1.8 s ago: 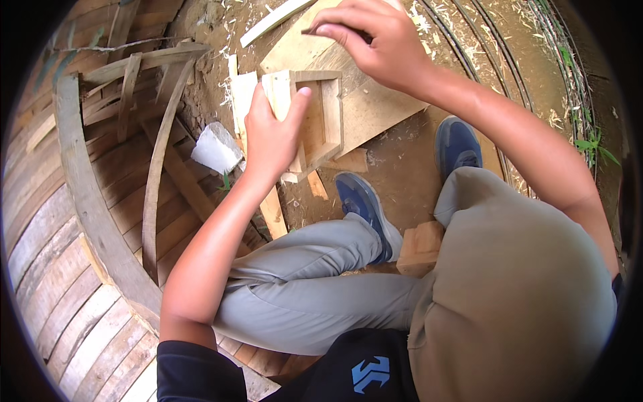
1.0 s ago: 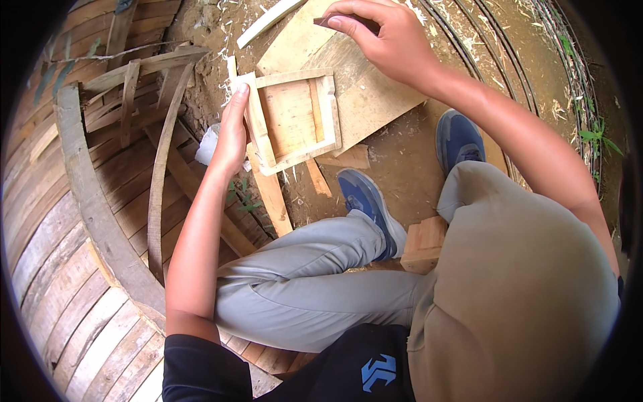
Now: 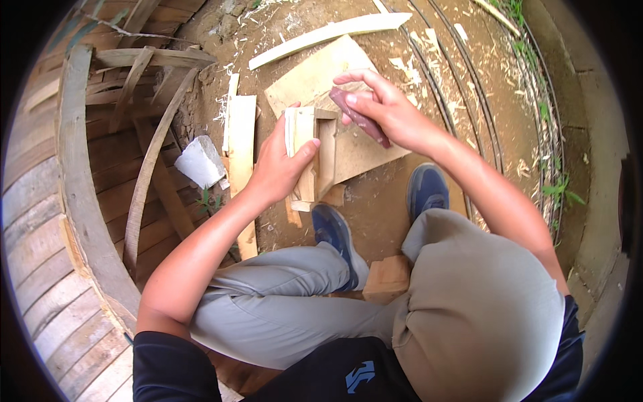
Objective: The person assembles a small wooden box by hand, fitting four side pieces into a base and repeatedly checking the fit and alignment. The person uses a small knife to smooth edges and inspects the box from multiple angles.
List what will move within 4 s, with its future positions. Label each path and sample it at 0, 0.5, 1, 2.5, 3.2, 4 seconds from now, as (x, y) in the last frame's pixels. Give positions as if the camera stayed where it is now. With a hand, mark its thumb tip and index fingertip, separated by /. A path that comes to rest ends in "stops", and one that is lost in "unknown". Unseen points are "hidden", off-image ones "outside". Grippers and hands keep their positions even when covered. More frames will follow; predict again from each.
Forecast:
small square wooden box: (311, 154) (326, 149) (330, 147) (333, 147) stops
folded reddish-brown sandpaper: (359, 116) (372, 94) (371, 101) (336, 109) (338, 102) (338, 93)
left hand: (313, 135)/(298, 111) (327, 128)/(309, 113) (332, 132)/(313, 108) (347, 140)/(327, 109) stops
right hand: (346, 96)/(335, 87) (355, 106)/(356, 93) (356, 94)/(352, 96) (353, 100)/(342, 101) (346, 100)/(338, 99) (343, 102)/(336, 96)

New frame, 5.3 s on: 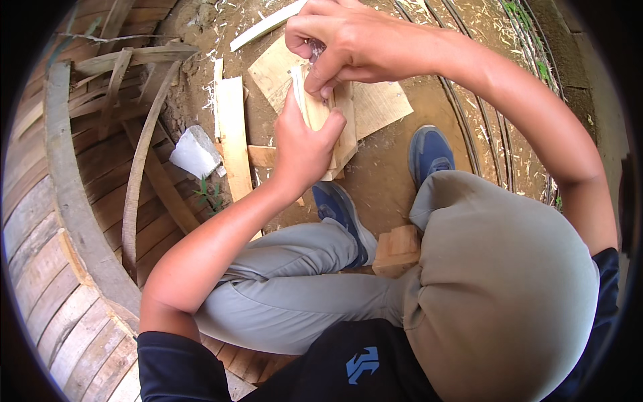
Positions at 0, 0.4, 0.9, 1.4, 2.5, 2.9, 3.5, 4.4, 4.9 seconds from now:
small square wooden box: (328, 117) (326, 117) (327, 119) (326, 119) (325, 117) (326, 116) (332, 115) (341, 125) (332, 114)
folded reddish-brown sandpaper: (316, 52) (312, 44) (316, 58) (317, 62) (360, 17) (374, 5) (334, 25) outside (392, 37)
left hand: (338, 111)/(317, 82) (337, 109)/(316, 79) (339, 111)/(319, 82) (335, 111)/(315, 83) (335, 107)/(302, 67) (332, 112)/(315, 85) (304, 89)/(284, 53) (310, 94)/(307, 72) (302, 92)/(291, 73)
right hand: (332, 86)/(326, 87) (327, 80)/(320, 79) (331, 88)/(325, 90) (333, 97)/(333, 97) outside (381, 7)/outside (343, 24)/(336, 17) outside (381, 37)/(381, 31)

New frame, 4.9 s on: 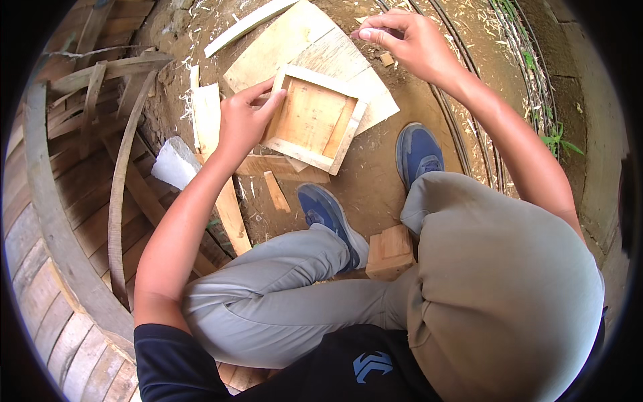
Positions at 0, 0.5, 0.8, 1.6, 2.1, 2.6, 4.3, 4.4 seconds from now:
folded reddish-brown sandpaper: (376, 34) (366, 47) (370, 42) (400, 87) (395, 84) (394, 74) (398, 68) (398, 68)
left hand: (281, 98)/(269, 77) (278, 119)/(272, 94) (267, 111)/(271, 101) (335, 150)/(360, 129) (330, 120)/(335, 97) (312, 83)/(321, 74) (315, 137)/(316, 58) (315, 133)/(314, 55)
right hand: (364, 35)/(363, 29) (354, 50)/(350, 44) (356, 45)/(352, 41) (389, 85)/(385, 77) (383, 82)/(378, 75) (383, 70)/(374, 66) (386, 65)/(378, 60) (386, 64)/(379, 60)

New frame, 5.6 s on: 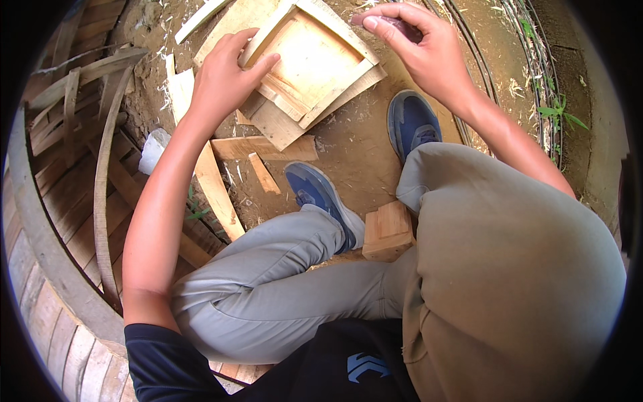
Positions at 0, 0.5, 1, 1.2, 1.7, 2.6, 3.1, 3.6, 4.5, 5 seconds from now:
small square wooden box: (306, 60) (256, 48) (276, 87) (282, 68) (288, 68) stops
folded reddish-brown sandpaper: (388, 24) (381, 28) (357, 56) (353, 35) (337, 40) (334, 45) (336, 52) (331, 26) (337, 62) (338, 57)
left hand: (271, 56)/(252, 34) (209, 39)/(201, 32) (276, 64)/(262, 22) (259, 42)/(250, 15) (247, 36)/(238, 8) (253, 34)/(244, 3) (264, 32)/outside (259, 32)/outside (257, 33)/(247, 2) (254, 35)/(242, 5)
right hand: (371, 23)/(365, 20) (366, 28)/(359, 24) (354, 60)/(352, 49) (356, 42)/(352, 29) (357, 41)/(348, 35) (359, 39)/(340, 32) (360, 41)/(336, 40) (364, 31)/(341, 23) (360, 46)/(339, 51) (366, 52)/(347, 53)

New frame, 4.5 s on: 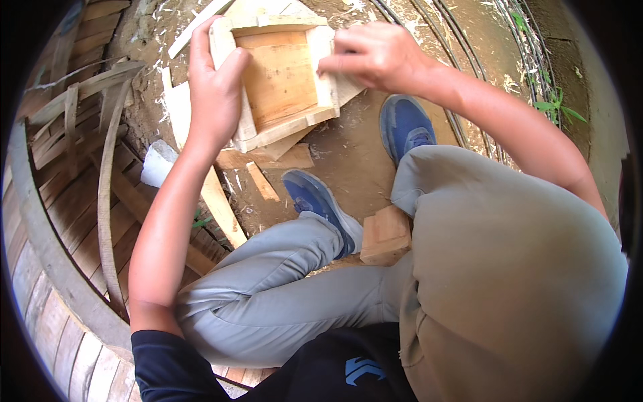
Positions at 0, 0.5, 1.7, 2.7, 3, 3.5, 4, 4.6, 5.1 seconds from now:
folded reddish-brown sandpaper: (323, 71) (323, 67) (328, 73) (323, 79) (325, 69) (360, 34) (336, 78) (307, 106) (301, 75)
left hand: (240, 51)/(229, 20) (237, 53)/(224, 23) (246, 48)/(229, 17) (250, 51)/(234, 17) (250, 47)/(233, 12) (234, 51)/(227, 24) (230, 62)/(212, 46) (275, 131)/(239, 38) (274, 130)/(241, 39)
right hand: (344, 54)/(323, 61) (351, 59)/(331, 62) (333, 72)/(326, 71) (340, 69)/(330, 72) (343, 60)/(332, 62) (351, 35)/(341, 26) (328, 83)/(322, 72) (315, 89)/(309, 94) (312, 74)/(299, 78)

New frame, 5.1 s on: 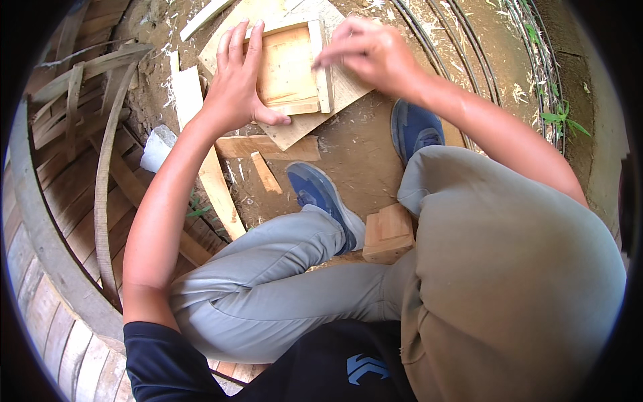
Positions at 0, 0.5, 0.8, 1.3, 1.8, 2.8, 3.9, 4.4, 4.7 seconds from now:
small square wooden box: (281, 69) (281, 70) (282, 70) (283, 69) (284, 68) (282, 71) (293, 66) stops
folded reddish-brown sandpaper: (320, 64) (319, 67) (319, 79) (313, 54) (322, 98) (349, 66) (337, 10) (319, 12) (321, 13)
right hand: (331, 64)/(317, 68) (324, 53)/(315, 51) (324, 60)/(318, 60) (322, 49)/(316, 49) (329, 80)/(322, 81) (352, 68)/(346, 64) (342, 19)/(329, 8) (349, 27)/(342, 20) (350, 25)/(346, 19)

